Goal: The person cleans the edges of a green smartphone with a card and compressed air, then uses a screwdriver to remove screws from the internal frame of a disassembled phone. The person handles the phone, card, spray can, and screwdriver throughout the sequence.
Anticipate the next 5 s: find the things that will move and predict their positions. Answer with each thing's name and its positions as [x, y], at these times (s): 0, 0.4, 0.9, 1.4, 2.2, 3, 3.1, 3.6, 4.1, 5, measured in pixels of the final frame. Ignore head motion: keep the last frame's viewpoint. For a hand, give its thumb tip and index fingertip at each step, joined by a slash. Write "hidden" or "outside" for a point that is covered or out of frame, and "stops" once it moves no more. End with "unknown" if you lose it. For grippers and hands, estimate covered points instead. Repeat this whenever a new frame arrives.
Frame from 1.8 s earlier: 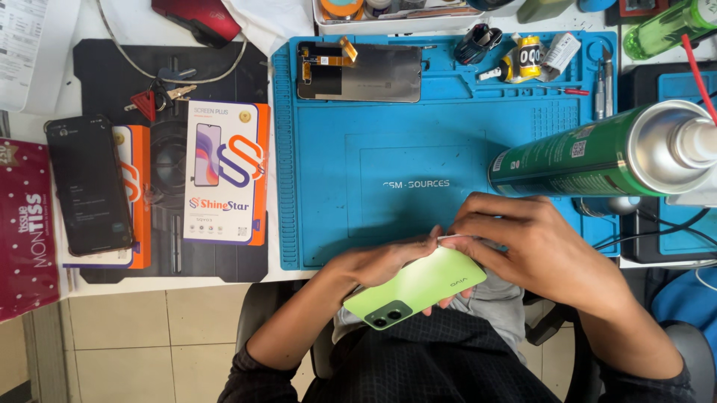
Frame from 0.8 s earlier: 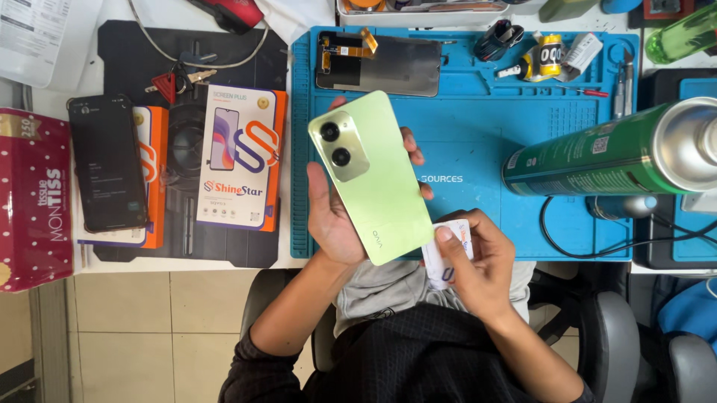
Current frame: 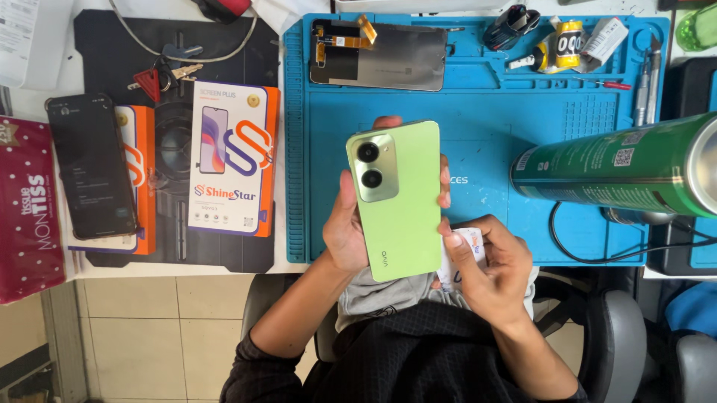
light green smartphone: [397, 201] [398, 201] [411, 210] [413, 208] [403, 212] [392, 189] [393, 189] [397, 199] [435, 247] [472, 245]
white ShineStar card: [462, 255] [465, 253] [473, 246] [471, 232] [468, 244] [461, 203] [462, 203] [471, 213] [514, 281] [525, 268]
green spray can with red straw: [622, 167] [622, 167] [622, 167] [622, 167] [637, 163] [532, 297] [535, 294] [581, 280] [635, 144] [628, 145]
left hand: [336, 171]/[394, 127] [338, 162]/[397, 127] [359, 166]/[421, 138] [362, 164]/[419, 131] [338, 169]/[404, 121] [332, 153]/[401, 127] [335, 154]/[402, 128] [334, 167]/[399, 135] [378, 195]/[432, 162] [422, 199]/[474, 175]
right hand: [452, 238]/[451, 246] [453, 239]/[452, 243] [461, 227]/[461, 232] [458, 217]/[460, 220] [582, 202]/[691, 165] [489, 286]/[504, 201] [493, 284]/[507, 196] [533, 269]/[600, 167] [591, 164]/[698, 129] [514, 258]/[507, 260]

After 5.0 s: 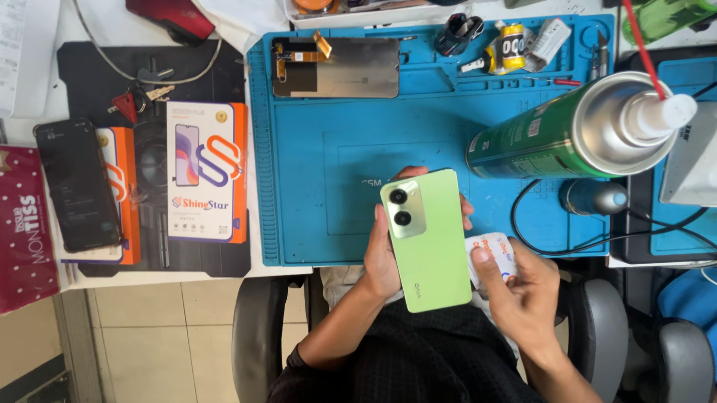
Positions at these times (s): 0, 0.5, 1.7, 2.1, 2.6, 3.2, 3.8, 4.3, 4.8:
light green smartphone: [427, 241] [431, 243] [430, 253] [433, 253] [432, 255] [434, 259] [430, 260] [414, 254] [407, 243]
white ShineStar card: [491, 260] [492, 242] [493, 226] [495, 226] [498, 230] [501, 229] [501, 225] [491, 206] [470, 185]
green spray can with red straw: [566, 134] [566, 134] [566, 134] [566, 134] [566, 134] [566, 134] [566, 134] [566, 134] [556, 274]
left hand: [376, 200]/[426, 174] [383, 202]/[429, 177] [385, 216]/[428, 195] [390, 220]/[431, 197] [387, 213]/[437, 189] [391, 221]/[438, 204] [387, 220]/[439, 207] [370, 204]/[427, 182] [359, 194]/[410, 164]
right hand: [478, 251]/[475, 253] [485, 233]/[479, 237] [485, 207]/[490, 215] [486, 207]/[488, 226] [476, 214]/[482, 212] [478, 212]/[485, 216] [477, 209]/[484, 213] [562, 208]/[683, 145] [517, 275]/[544, 193]

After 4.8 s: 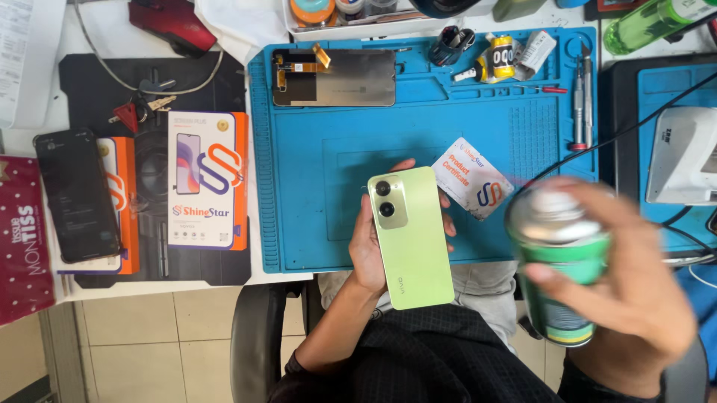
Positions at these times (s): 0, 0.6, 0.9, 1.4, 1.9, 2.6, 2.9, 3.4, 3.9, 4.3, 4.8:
light green smartphone: [411, 237] [412, 238] [411, 238] [391, 253] [414, 273] [426, 276] stops
white ShineStar card: [472, 179] [467, 174] [467, 173] [455, 188] [493, 229] [504, 234] [506, 234] [510, 235] [506, 237] [503, 233] [504, 241]
green spray can with red straw: [557, 263] [531, 261] [537, 253] [580, 122] [571, 129] stops
left hand: [363, 190]/[413, 161] [364, 191]/[415, 161] [361, 192]/[413, 160] [340, 207]/[389, 173] [366, 220]/[430, 202] [396, 217]/[455, 218] [403, 217]/[458, 223] [408, 216]/[462, 225] [413, 218]/[461, 231] [410, 219]/[460, 229] [416, 224]/[460, 237]
right hand: [520, 263]/[544, 183] [504, 253]/[511, 178] [512, 241]/[538, 157] [536, 166]/[667, 89] [626, 225]/[636, 201] [483, 230]/[484, 228] [481, 233]/[483, 229] [483, 232]/[484, 228] [478, 232]/[480, 226] [480, 237]/[484, 225] [482, 233]/[487, 228]

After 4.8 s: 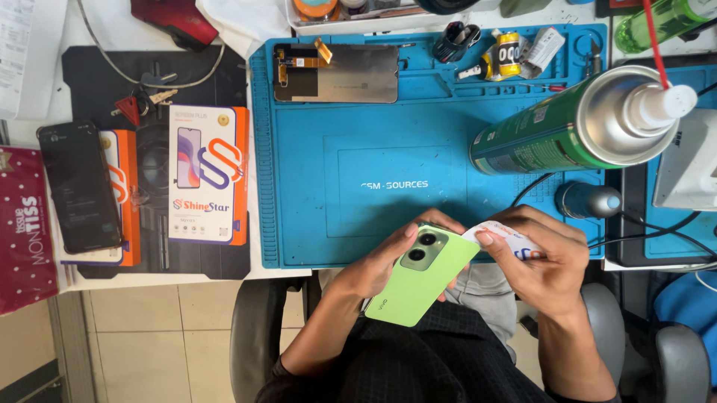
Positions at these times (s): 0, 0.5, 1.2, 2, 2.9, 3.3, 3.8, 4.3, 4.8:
light green smartphone: [421, 274] [422, 272] [417, 277] [424, 285] [430, 288] [422, 279] [417, 276] [427, 283] [423, 279]
white ShineStar card: [502, 241] [498, 238] [500, 244] [514, 229] [513, 268] [498, 258] [483, 250] [462, 245] [507, 254]
left hand: [413, 222]/[458, 235] [414, 224]/[455, 236] [410, 227]/[454, 244] [411, 232]/[458, 254] [410, 257]/[467, 258] [400, 245]/[451, 254] [397, 241]/[440, 256] [406, 248]/[456, 241] [383, 236]/[448, 245]
right hand: [480, 232]/[484, 227] [476, 230]/[483, 223] [471, 244]/[471, 233] [482, 223]/[490, 210] [485, 270]/[485, 257] [462, 252]/[467, 239] [446, 249]/[454, 231] [436, 255]/[438, 236] [475, 256]/[477, 243]

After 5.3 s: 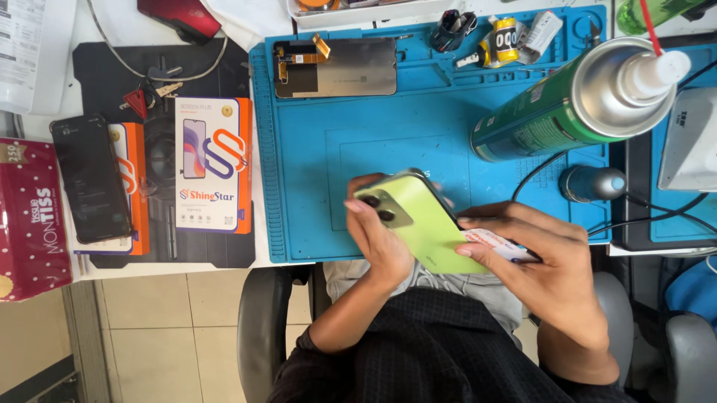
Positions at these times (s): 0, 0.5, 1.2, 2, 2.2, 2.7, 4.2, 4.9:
light green smartphone: [423, 222] [418, 197] [415, 208] [424, 233] [423, 225] [423, 221] [411, 241] [412, 244]
white ShineStar card: [499, 245] [466, 231] [474, 243] [444, 248] [470, 247] [481, 231] [474, 252] [469, 245]
left hand: [352, 206]/[391, 189] [425, 195]/[377, 148] [406, 210]/[369, 141] [458, 259]/[415, 252] [453, 238]/[430, 231] [441, 256]/[417, 233] [403, 266]/[426, 246] [386, 280]/[419, 259]
right hand: [467, 249]/[470, 224] [457, 229]/[459, 212] [462, 241]/[470, 227] [455, 252]/[447, 230] [479, 244]/[468, 226] [460, 219]/[468, 212] [449, 242]/[455, 228] [449, 244]/[453, 229]

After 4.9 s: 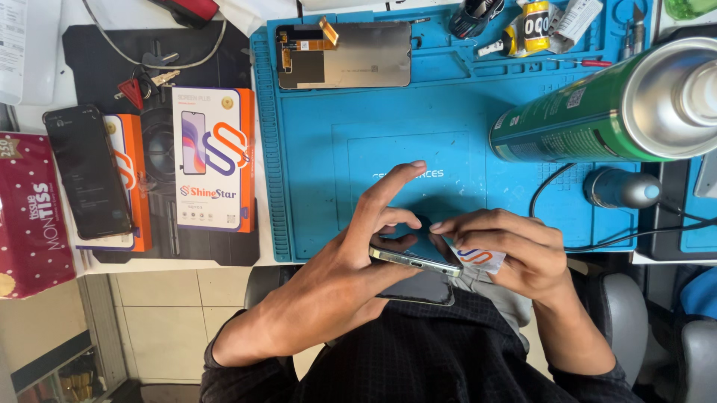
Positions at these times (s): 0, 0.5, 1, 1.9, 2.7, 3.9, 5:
light green smartphone: [416, 255] [413, 253] [414, 250] [412, 248] [415, 242] stops
white ShineStar card: [477, 257] [476, 256] [473, 256] [492, 256] [482, 248] [477, 253] [474, 255]
left hand: [388, 294]/[423, 276] [383, 299]/[425, 268] [399, 292]/[429, 273] [410, 291]/[429, 274] [395, 291]/[430, 263] [419, 280]/[433, 257] [420, 288]/[438, 254]

